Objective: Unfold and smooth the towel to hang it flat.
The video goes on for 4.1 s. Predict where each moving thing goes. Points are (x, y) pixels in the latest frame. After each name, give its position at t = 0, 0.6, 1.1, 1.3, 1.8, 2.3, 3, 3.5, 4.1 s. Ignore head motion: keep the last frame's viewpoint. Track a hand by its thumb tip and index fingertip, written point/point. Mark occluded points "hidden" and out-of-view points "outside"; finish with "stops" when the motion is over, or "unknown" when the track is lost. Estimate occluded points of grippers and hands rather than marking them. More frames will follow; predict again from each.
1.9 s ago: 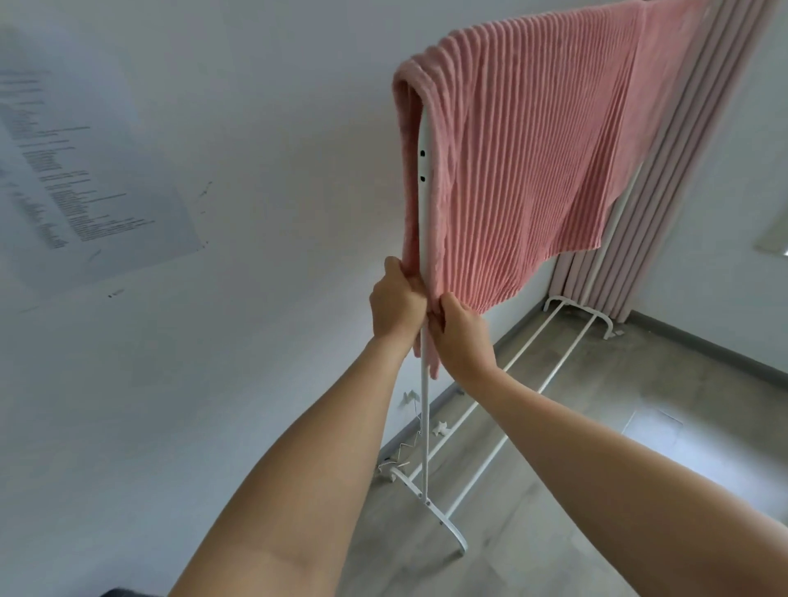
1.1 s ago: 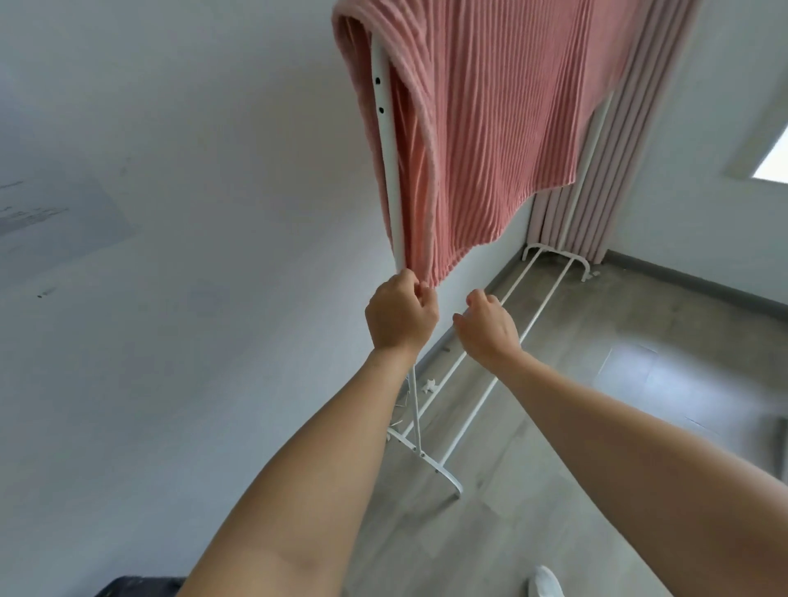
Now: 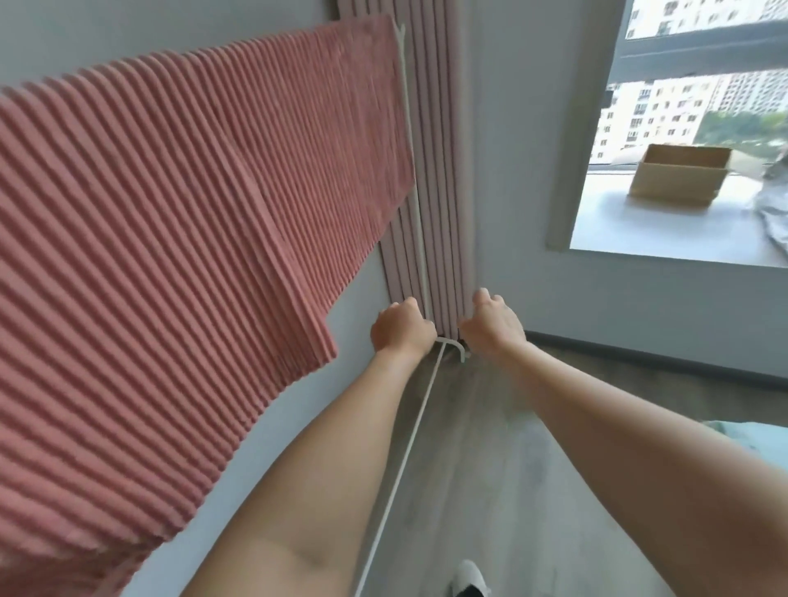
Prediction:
pink ribbed towel: (222, 246) (222, 246) (222, 246) (214, 257) (189, 282) (188, 273) (217, 232) (266, 212) (271, 204)
left hand: (420, 321)/(413, 320) (368, 189)/(362, 192) (319, 93)/(314, 92) (260, 40)/(246, 29) (181, 51)/(167, 72) (182, 68)/(158, 71) (318, 19)/(302, 16) (391, 26)/(386, 29) (391, 24)/(383, 29)
right hand: (470, 314)/(478, 307) (383, 185)/(386, 179) (321, 66)/(325, 71) (278, 18)/(265, 23) (213, 33)/(232, 49) (275, 9)/(281, 25) (335, 0)/(333, 12) (394, 6)/(386, 6) (382, 14)/(380, 15)

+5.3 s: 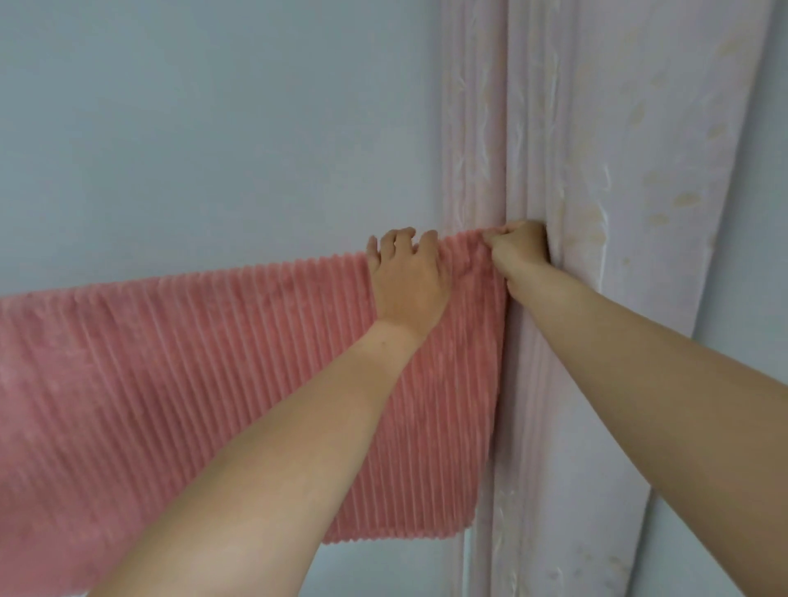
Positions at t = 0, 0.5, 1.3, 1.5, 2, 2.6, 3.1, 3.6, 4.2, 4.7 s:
pink ribbed towel: (203, 394) (142, 417) (115, 424) (169, 403) (192, 395) (182, 404) (138, 431) (95, 439) outside outside
left hand: (429, 258)/(428, 242) (381, 268)/(378, 245) (326, 266)/(316, 254) (405, 267)/(392, 251) (402, 272)/(387, 261) (393, 275)/(387, 263) (343, 333)/(334, 289) (94, 326)/(76, 286) outside outside
right hand: (482, 235)/(478, 243) (419, 232)/(420, 228) (404, 250)/(417, 233) (452, 283)/(462, 275) (485, 234)/(483, 231) (495, 245)/(489, 244) (372, 323)/(378, 286) (167, 277)/(201, 274) outside outside

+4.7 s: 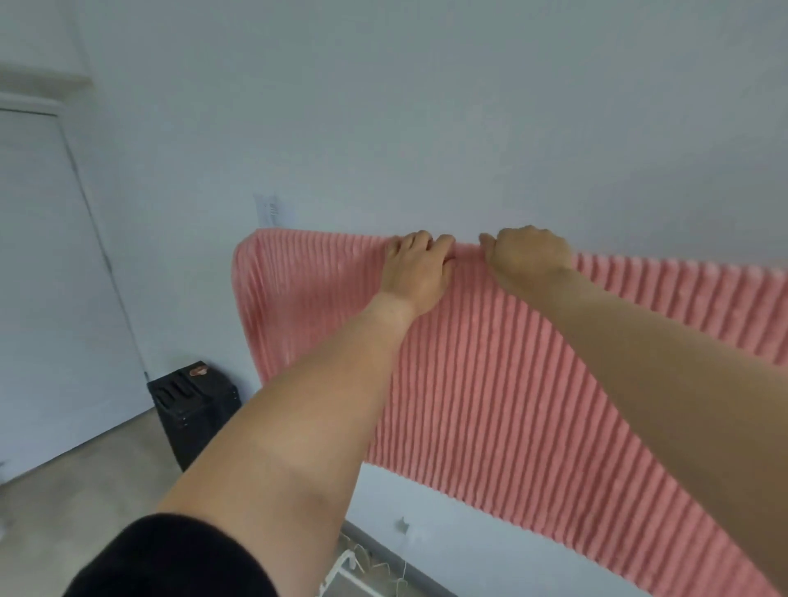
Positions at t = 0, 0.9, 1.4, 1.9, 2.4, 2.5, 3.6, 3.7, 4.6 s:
pink ribbed towel: (505, 382) (290, 324) (249, 297) (219, 279) (225, 277) (233, 281) (254, 288) (252, 290) (220, 274)
left hand: (449, 260)/(448, 247) (253, 238)/(245, 255) (252, 235)/(257, 249) (249, 266)/(256, 259) (247, 275)/(252, 282) (249, 285)/(255, 294) (261, 325)/(259, 324) (262, 322)/(258, 322) (257, 239)/(266, 243)
right hand: (493, 236)/(506, 251) (284, 230)/(291, 243) (263, 232)/(278, 232) (244, 286)/(239, 288) (242, 305)/(238, 306) (248, 315)/(245, 318) (255, 358)/(237, 355) (253, 361)/(237, 358) (251, 256)/(265, 249)

